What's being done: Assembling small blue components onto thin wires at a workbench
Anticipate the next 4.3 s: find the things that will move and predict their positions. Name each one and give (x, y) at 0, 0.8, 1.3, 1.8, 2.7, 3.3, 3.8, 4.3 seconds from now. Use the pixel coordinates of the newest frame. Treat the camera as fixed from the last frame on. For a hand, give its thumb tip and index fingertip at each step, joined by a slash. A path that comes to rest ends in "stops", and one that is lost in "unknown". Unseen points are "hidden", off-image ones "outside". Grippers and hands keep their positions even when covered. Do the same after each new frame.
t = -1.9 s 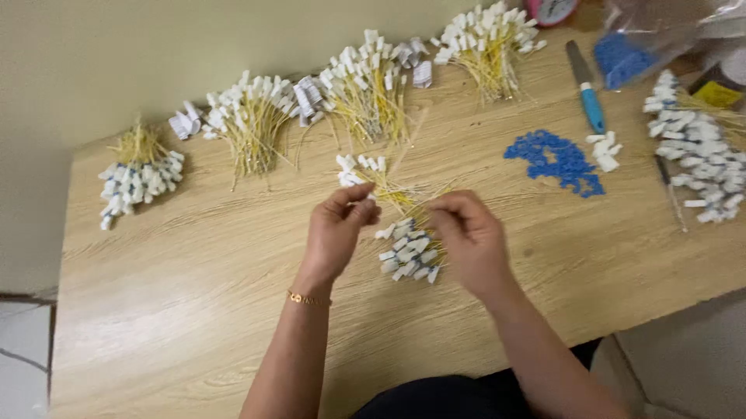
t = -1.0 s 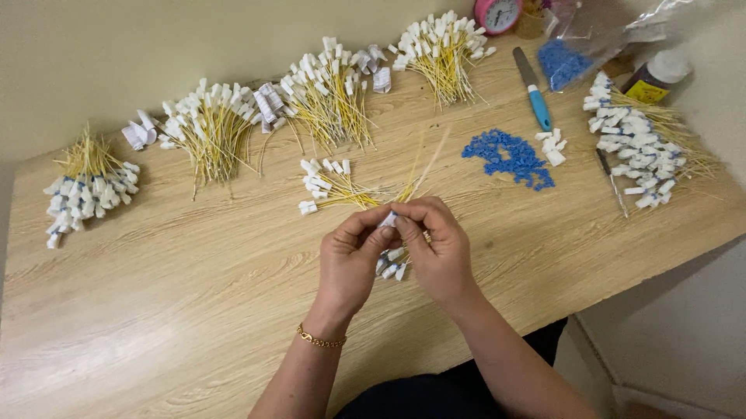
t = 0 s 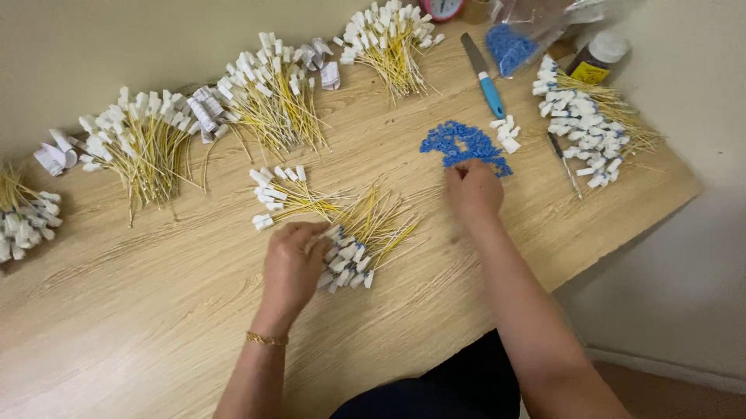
yellow wire pair with white connector: hidden hidden (272, 140) (341, 211) (358, 208) (351, 218) hidden hidden
small blue clip: hidden (450, 194) (406, 190) (346, 209) (350, 214) hidden hidden hidden
left hand: (332, 243)/(332, 229) (313, 169)/(299, 164) (271, 157)/(265, 142) (338, 228)/(330, 209) (344, 228)/(341, 216) (328, 253)/(331, 240) (267, 229)/(253, 212) (265, 218)/(257, 213)
right hand: (450, 171)/(458, 171) (445, 200)/(452, 190) (408, 199)/(409, 186) (352, 213)/(352, 203) (356, 230)/(348, 210) (443, 170)/(451, 174) (455, 166)/(458, 178) (412, 198)/(410, 191)

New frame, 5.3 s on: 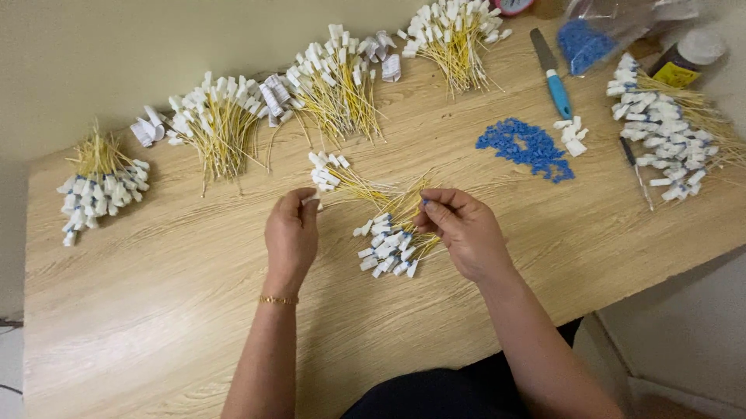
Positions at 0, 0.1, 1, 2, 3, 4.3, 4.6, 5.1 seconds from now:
yellow wire pair with white connector: (340, 203) (353, 183) (419, 196) hidden hidden hidden hidden hidden
yellow wire pair with white connector: hidden hidden (337, 204) (330, 208) (300, 208) (392, 203) (389, 219) (393, 205)
small blue clip: (424, 203) (419, 201) (406, 207) hidden hidden hidden hidden hidden
left hand: (314, 201)/(313, 190) (329, 205)/(328, 191) (399, 219)/(396, 204) (318, 219)/(309, 202) (296, 209)/(294, 196) (381, 215)/(378, 206) (389, 224)/(391, 215) (338, 168)/(341, 149)
right hand: (429, 206)/(424, 195) (424, 207)/(422, 196) (406, 217)/(406, 204) (497, 158)/(500, 154) (474, 159)/(483, 161) (395, 225)/(389, 203) (482, 173)/(483, 164) (500, 163)/(494, 159)

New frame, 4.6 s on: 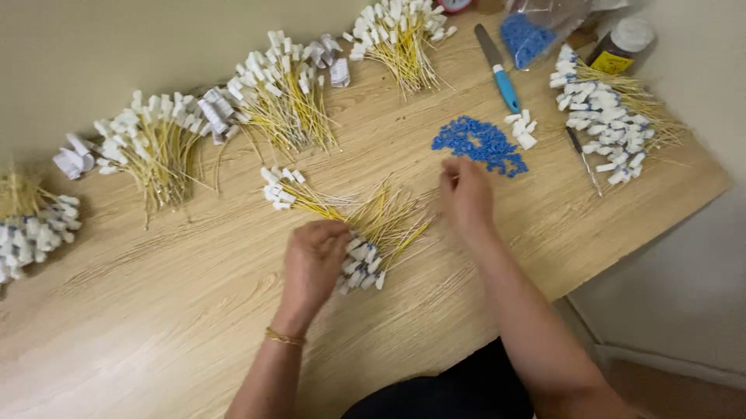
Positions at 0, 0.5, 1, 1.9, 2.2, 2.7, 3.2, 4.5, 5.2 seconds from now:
yellow wire pair with white connector: (357, 230) (359, 214) (359, 214) hidden hidden hidden hidden hidden hidden
yellow wire pair with white connector: hidden hidden hidden (350, 191) (363, 190) (363, 214) (371, 212) (353, 207) (353, 207)
yellow wire pair with white connector: hidden hidden hidden hidden hidden hidden hidden (282, 171) (322, 179)
left hand: (356, 239)/(357, 229) (298, 182)/(299, 162) (306, 186)/(306, 177) (327, 221)/(323, 204) (350, 232)/(343, 213) (358, 235)/(351, 217) (370, 220)/(367, 207) (284, 179)/(278, 175) (310, 212)/(313, 201)
right hand: (445, 174)/(445, 165) (461, 161)/(456, 157) (455, 158)/(457, 158) (354, 217)/(353, 209) (350, 218)/(346, 210) (365, 224)/(359, 214) (374, 225)/(362, 208) (466, 162)/(466, 154) (457, 165)/(460, 164)

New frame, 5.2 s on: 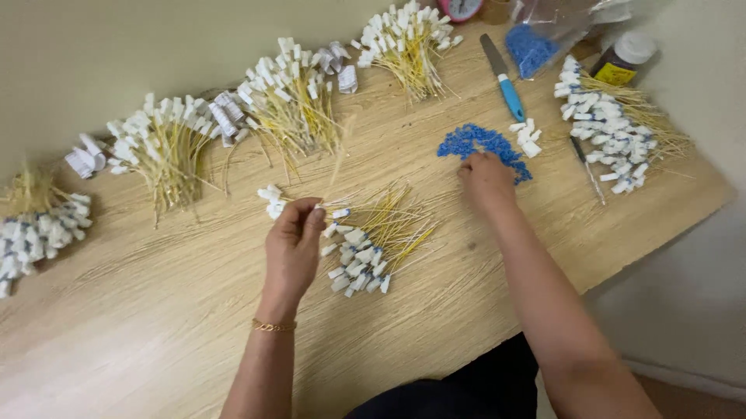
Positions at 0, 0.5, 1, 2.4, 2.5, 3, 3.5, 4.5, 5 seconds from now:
yellow wire pair with white connector: (331, 180) (369, 182) (377, 202) hidden hidden hidden hidden hidden hidden
yellow wire pair with white connector: hidden hidden hidden hidden hidden (291, 212) (304, 204) (375, 209) (369, 211)
left hand: (319, 212)/(321, 202) (359, 219)/(356, 205) (370, 224)/(369, 210) (281, 212)/(278, 189) (282, 222)/(278, 190) (273, 219)/(275, 207) (275, 209)/(279, 196) (360, 225)/(364, 207) (353, 222)/(358, 209)
right hand: (462, 169)/(465, 169) (376, 212)/(378, 198) (373, 217)/(368, 209) (448, 167)/(437, 161) (448, 167)/(440, 163) (433, 164)/(433, 162) (433, 168)/(440, 164) (363, 214)/(366, 211) (370, 234)/(359, 214)

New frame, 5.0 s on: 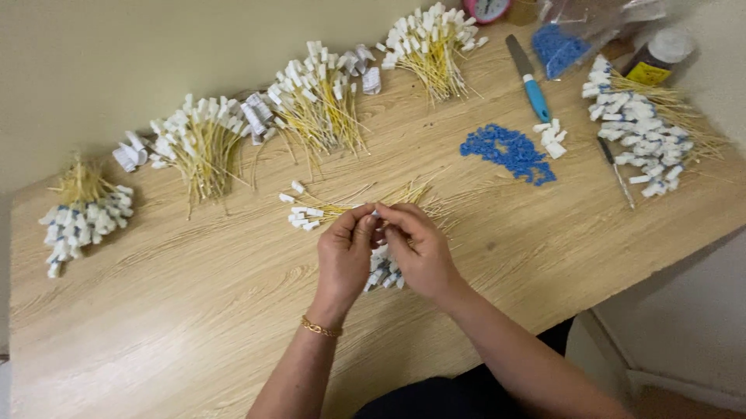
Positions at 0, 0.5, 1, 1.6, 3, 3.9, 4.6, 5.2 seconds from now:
yellow wire pair with white connector: (308, 204) (308, 204) (308, 203) (317, 176) (332, 213) (391, 215) (402, 217) (404, 218)
small blue clip: hidden hidden (451, 165) (433, 196) hidden (406, 230) (399, 230) (399, 230)
left hand: (370, 218)/(375, 206) (331, 211)/(336, 207) (301, 196)/(301, 187) (294, 195)/(289, 186) (308, 225)/(305, 214) (377, 240)/(375, 227) (389, 244)/(387, 229) (390, 245)/(389, 232)
right hand: (386, 229)/(376, 209) (470, 162)/(470, 155) (458, 171)/(460, 163) (446, 167)/(451, 170) (412, 252)/(417, 244) (412, 227)/(405, 223) (399, 234)/(398, 222) (399, 233)/(397, 224)

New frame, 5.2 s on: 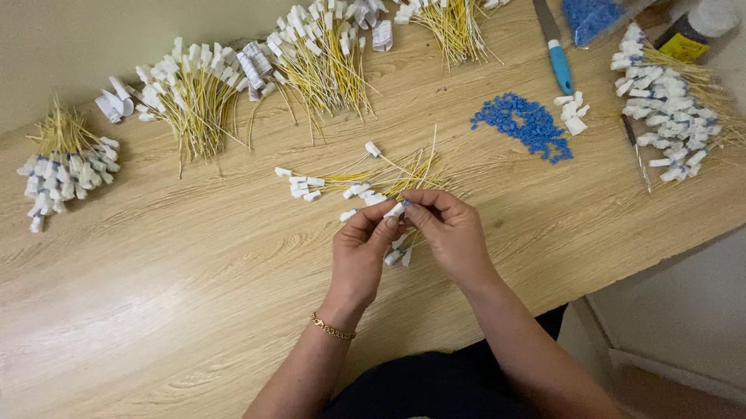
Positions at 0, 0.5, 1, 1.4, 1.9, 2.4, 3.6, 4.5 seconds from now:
yellow wire pair with white connector: (414, 190) (406, 188) (409, 193) (407, 190) (408, 193) (390, 197) hidden hidden
yellow wire pair with white connector: (392, 163) (392, 163) (392, 163) (392, 163) (392, 163) (392, 163) (376, 161) (379, 186)
yellow wire pair with white connector: (305, 177) (305, 177) (305, 177) (305, 177) (305, 177) (305, 177) (288, 177) (254, 169)
small blue clip: (406, 203) (421, 200) (400, 205) (401, 201) (401, 200) hidden hidden hidden
left hand: (395, 218)/(395, 204) (392, 216)/(390, 201) (396, 220)/(394, 201) (396, 214)/(394, 200) (396, 212)/(397, 200) (384, 219)/(384, 201) (307, 199)/(309, 190) (252, 174)/(252, 160)
right hand: (406, 206)/(405, 196) (419, 203)/(425, 198) (401, 204)/(399, 200) (408, 212)/(402, 196) (407, 215)/(401, 196) (473, 136)/(478, 140) (382, 179)/(381, 173) (388, 180)/(388, 180)

